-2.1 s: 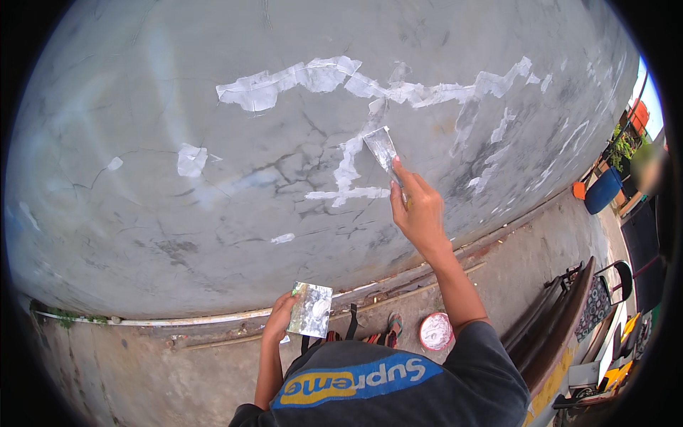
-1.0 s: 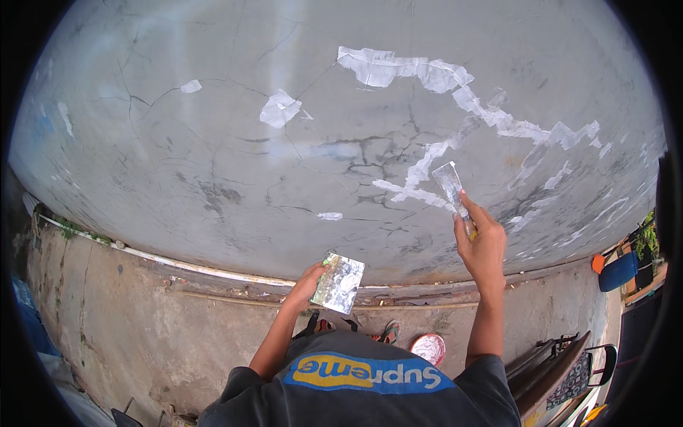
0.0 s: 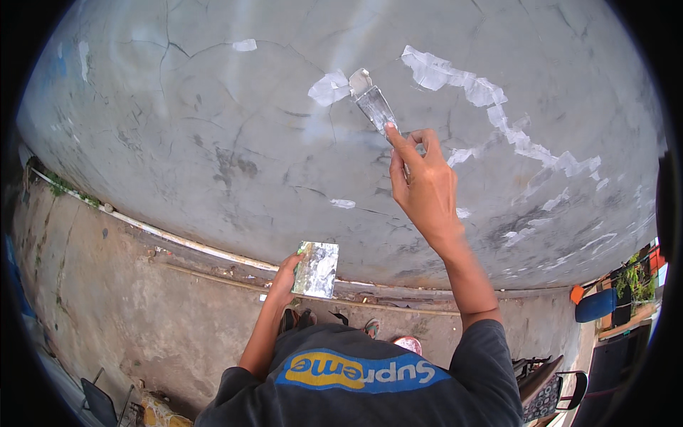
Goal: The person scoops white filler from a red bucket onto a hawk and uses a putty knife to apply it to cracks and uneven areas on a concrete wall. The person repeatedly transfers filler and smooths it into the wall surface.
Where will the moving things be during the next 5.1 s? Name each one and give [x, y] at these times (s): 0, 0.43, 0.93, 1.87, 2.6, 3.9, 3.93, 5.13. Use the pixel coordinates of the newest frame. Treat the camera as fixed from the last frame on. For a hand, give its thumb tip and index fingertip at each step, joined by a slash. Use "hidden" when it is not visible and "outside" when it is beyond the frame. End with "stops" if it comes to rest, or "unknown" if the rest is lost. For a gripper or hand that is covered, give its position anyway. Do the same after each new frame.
metal putty knife with wooden handle: [384, 122] [381, 124] [376, 128] [392, 113] [400, 91] [415, 114] [412, 108] [403, 81]
right hand: [398, 159]/[391, 129] [387, 155]/[381, 128] [381, 162]/[377, 132] [398, 148]/[392, 117] [410, 130]/[403, 98] [424, 147]/[416, 120] [422, 143]/[414, 115] [417, 119]/[410, 90]

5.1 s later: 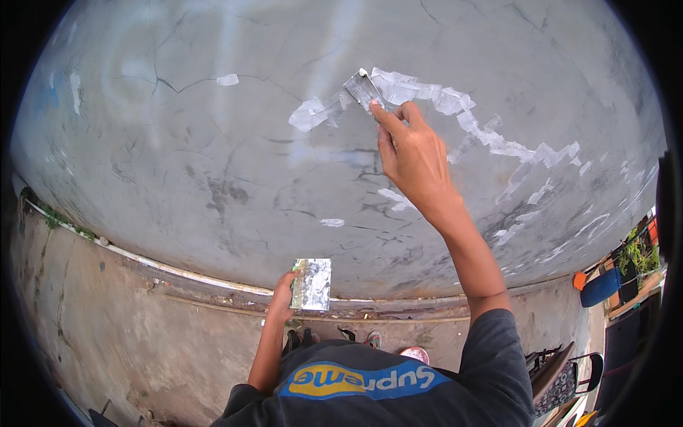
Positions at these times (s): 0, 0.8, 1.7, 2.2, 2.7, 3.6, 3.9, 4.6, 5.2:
metal putty knife with wooden handle: [371, 101] [360, 108] [355, 126] [371, 143] [378, 158] [366, 268] [368, 299] [425, 331] [392, 336]
filler-smeared rectangular hawk plate: [312, 284] [319, 284] [314, 284] [310, 285] [315, 285] [321, 285] [346, 303] [359, 316] [352, 310]
left hand: [295, 272]/[305, 270] [304, 271]/[315, 269] [299, 271]/[310, 270] [294, 273]/[305, 272] [299, 273]/[309, 271] [308, 273]/[320, 272] [335, 286]/[349, 290] [349, 310]/[358, 310] [341, 309]/[348, 308]
right hand: [388, 135]/[378, 109] [375, 144]/[365, 117] [368, 156]/[358, 130] [380, 167]/[371, 143] [384, 182]/[377, 157] [376, 289]/[370, 270] [380, 315]/[373, 300] [432, 343]/[433, 322] [405, 341]/[404, 333]

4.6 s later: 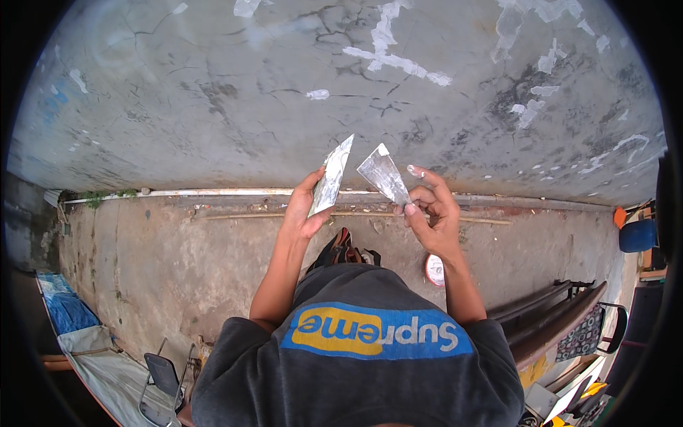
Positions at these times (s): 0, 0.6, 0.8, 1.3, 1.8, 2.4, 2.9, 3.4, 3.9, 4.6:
metal putty knife with wooden handle: [396, 189] [367, 198] [394, 176] [327, 161] [315, 37] outside [278, 6] [253, 29] [241, 29] [321, 23]
filler-smeared rectangular hawk plate: [332, 176] [323, 169] [313, 166] [266, 136] [202, 125] [205, 131] [208, 128] [209, 127] stops
left hand: [320, 169]/[332, 170] [311, 167]/[319, 167] [303, 162]/[310, 163] [259, 133]/[269, 136] [184, 118]/[197, 113] [189, 123]/[202, 117] [191, 120]/[205, 114] [194, 118]/[207, 112] [197, 121]/[211, 115] [197, 123]/[210, 117]
right hand: [406, 205]/[406, 178] [385, 207]/[380, 195] [401, 191]/[399, 174] [333, 162]/[331, 149] [305, 65]/[320, 42] [267, 9]/outside [262, 33]/[280, 12] [242, 48]/[259, 24] [229, 50]/[247, 23] [315, 22]/[331, 7]

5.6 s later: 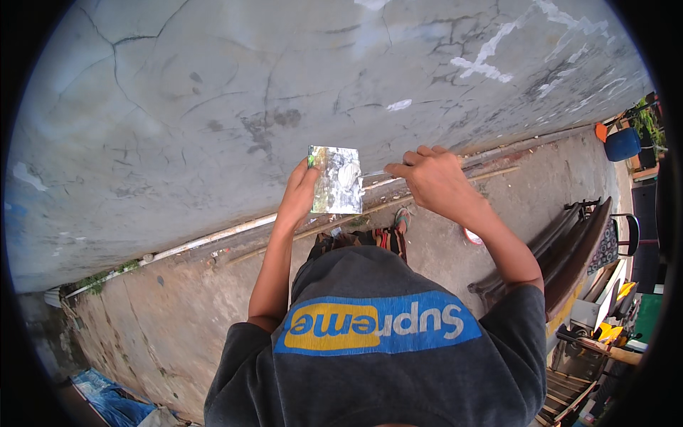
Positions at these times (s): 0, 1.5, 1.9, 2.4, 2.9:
metal putty knife with wooden handle: [384, 173] [375, 88] [368, 58] [356, 85] [364, 74]
filler-smeared rectangular hawk plate: [336, 180] [273, 197] [269, 200] [272, 199] [275, 200]
left hand: [317, 166]/[326, 158] [249, 189]/[260, 179] stops
right hand: [414, 179]/[395, 169] [366, 108]/[381, 80] [344, 80]/[371, 51] [348, 106]/[360, 70] [355, 98]/[367, 62]

